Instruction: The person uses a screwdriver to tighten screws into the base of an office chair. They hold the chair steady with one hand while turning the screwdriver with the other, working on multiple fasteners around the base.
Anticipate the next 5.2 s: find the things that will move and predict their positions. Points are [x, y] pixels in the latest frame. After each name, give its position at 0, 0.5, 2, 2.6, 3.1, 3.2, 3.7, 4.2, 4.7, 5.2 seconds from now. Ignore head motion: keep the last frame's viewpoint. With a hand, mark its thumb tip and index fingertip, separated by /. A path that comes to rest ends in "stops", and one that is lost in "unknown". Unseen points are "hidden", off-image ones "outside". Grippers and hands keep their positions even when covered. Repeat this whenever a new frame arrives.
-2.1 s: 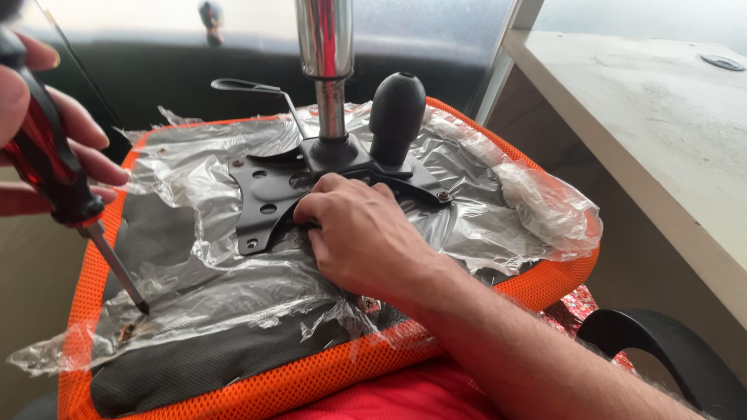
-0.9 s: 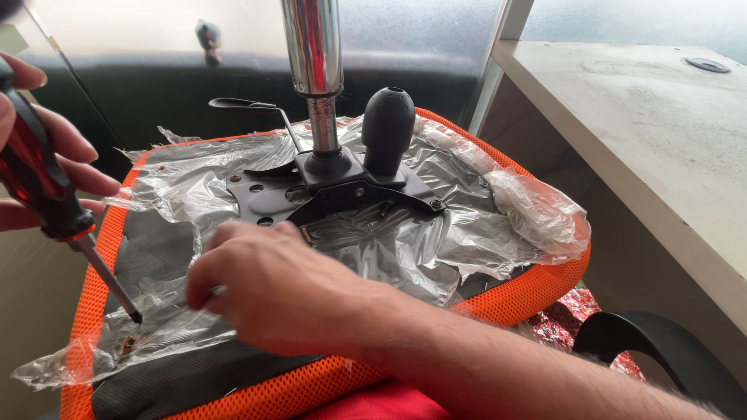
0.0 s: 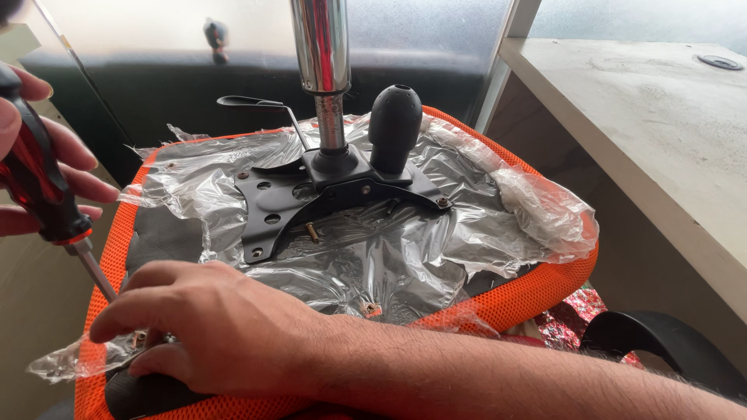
red and black screwdriver: [49, 204] [52, 204] [56, 204] [57, 205] [55, 204] [47, 204] [36, 208] [41, 206] [35, 197] [31, 207]
small metal screw: [139, 339] hidden [125, 352] [121, 340] [108, 351] [109, 348] [107, 370] hidden hidden hidden
left hand: [25, 116]/[46, 98] [57, 107]/[110, 167] [32, 106]/[81, 125] [51, 117]/[90, 172] [32, 111]/[75, 156] [25, 114]/[67, 167] [26, 112]/[78, 169] [36, 103]/[80, 137] [81, 99]/[142, 164] [34, 116]/[83, 157]
right hand: [144, 373]/[105, 341] [151, 388]/[127, 377] [113, 387]/[111, 364] [124, 366]/[97, 320] [106, 369]/[87, 348] [110, 368]/[91, 345] [117, 389]/[93, 374] [126, 379]/[86, 360] [112, 364]/[91, 344] [104, 362]/[91, 342]

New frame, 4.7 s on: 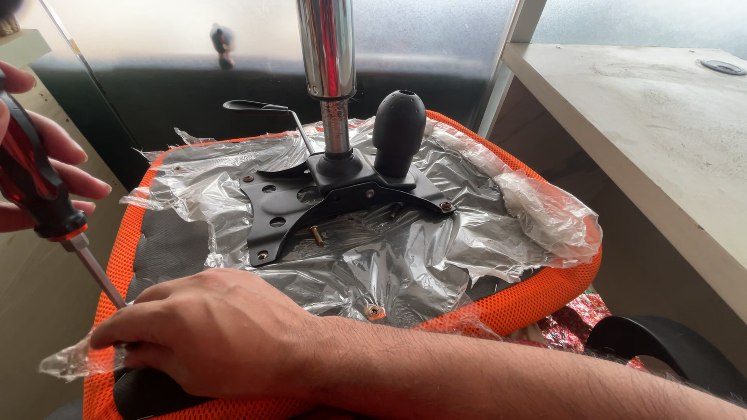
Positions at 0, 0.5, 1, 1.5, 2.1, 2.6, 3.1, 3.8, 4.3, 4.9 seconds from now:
red and black screwdriver: [44, 201] [39, 210] [51, 206] [25, 198] [26, 196] [25, 191] [25, 186] [36, 185] [24, 206] [32, 197]
left hand: [89, 104]/[148, 168] [42, 120]/[90, 161] [53, 129]/[88, 153] [27, 141]/[58, 149] [11, 156]/[33, 154] unknown
right hand: [120, 365]/[99, 345] [112, 363]/[99, 343] [122, 356]/[105, 335] [137, 351]/[117, 326] [134, 347]/[106, 329] [134, 343]/[122, 317] [130, 346]/[126, 316] [124, 351]/[123, 319] [125, 354]/[122, 325] [121, 344]/[126, 321]

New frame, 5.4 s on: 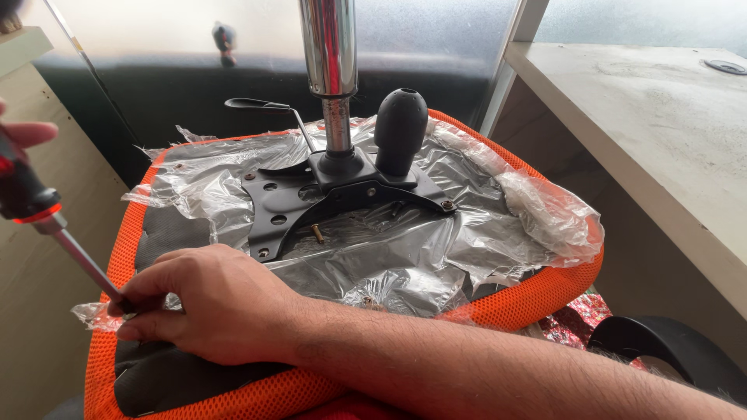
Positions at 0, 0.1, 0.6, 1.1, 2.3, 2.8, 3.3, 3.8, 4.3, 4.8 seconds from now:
red and black screwdriver: [21, 189] [32, 189] [36, 187] [35, 192] [54, 176] [73, 180] [63, 183] [72, 183] [60, 190] [91, 194]
left hand: [19, 73]/[41, 83] [23, 73]/[42, 80] [19, 63]/[41, 74] [20, 70]/[42, 72] [22, 73]/[53, 87] [71, 97]/[83, 153] [46, 73]/[82, 110] [48, 89]/[79, 124] [37, 105]/[59, 121] [75, 117]/[100, 138]

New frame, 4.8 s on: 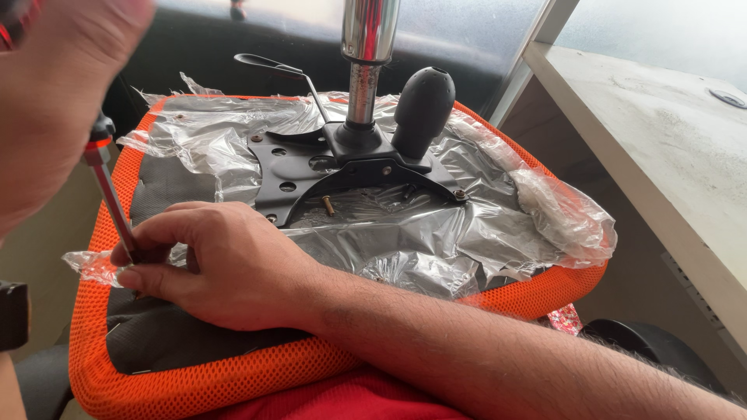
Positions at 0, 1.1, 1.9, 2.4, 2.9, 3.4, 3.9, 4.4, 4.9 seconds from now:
red and black screwdriver: [96, 128] [79, 132] [74, 118] [53, 121] [84, 117] [68, 116] [71, 119] [82, 121] [91, 137]
left hand: [91, 40]/[112, 69] [96, 38]/[111, 30] [84, 30]/[101, 63] [76, 8]/[94, 73] [67, 2]/[104, 36] outside outside/[85, 5] outside/[80, 11] [84, 29]/[95, 75]

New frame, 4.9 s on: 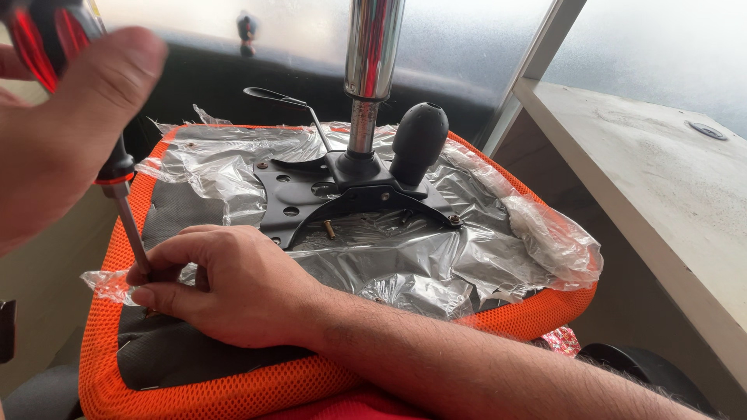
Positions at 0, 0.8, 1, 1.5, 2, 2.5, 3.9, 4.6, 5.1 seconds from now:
red and black screwdriver: [114, 161] [92, 148] [100, 156] [94, 150] [93, 152] [105, 150] [121, 162] [102, 143] [94, 145]
left hand: [118, 66]/[121, 104] [71, 29]/[101, 46] [111, 38]/[118, 74] [92, 36]/[99, 78] [89, 34]/[109, 74] [103, 42]/[115, 73] [140, 64]/[107, 135] [74, 25]/[128, 72] [86, 24]/[124, 66]

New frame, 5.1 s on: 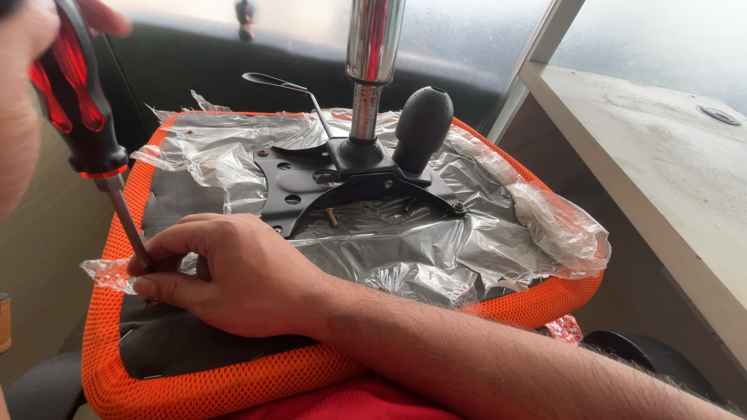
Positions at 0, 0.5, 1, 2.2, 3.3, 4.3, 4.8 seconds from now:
red and black screwdriver: [86, 134] [84, 133] [81, 140] [119, 152] [108, 153] [126, 137] [126, 150]
left hand: [73, 7]/[116, 52] [54, 16]/[101, 51] [57, 16]/[112, 60] [145, 57]/[145, 72] [113, 38]/[119, 88] [101, 25]/[133, 58] [110, 65]/[113, 74]

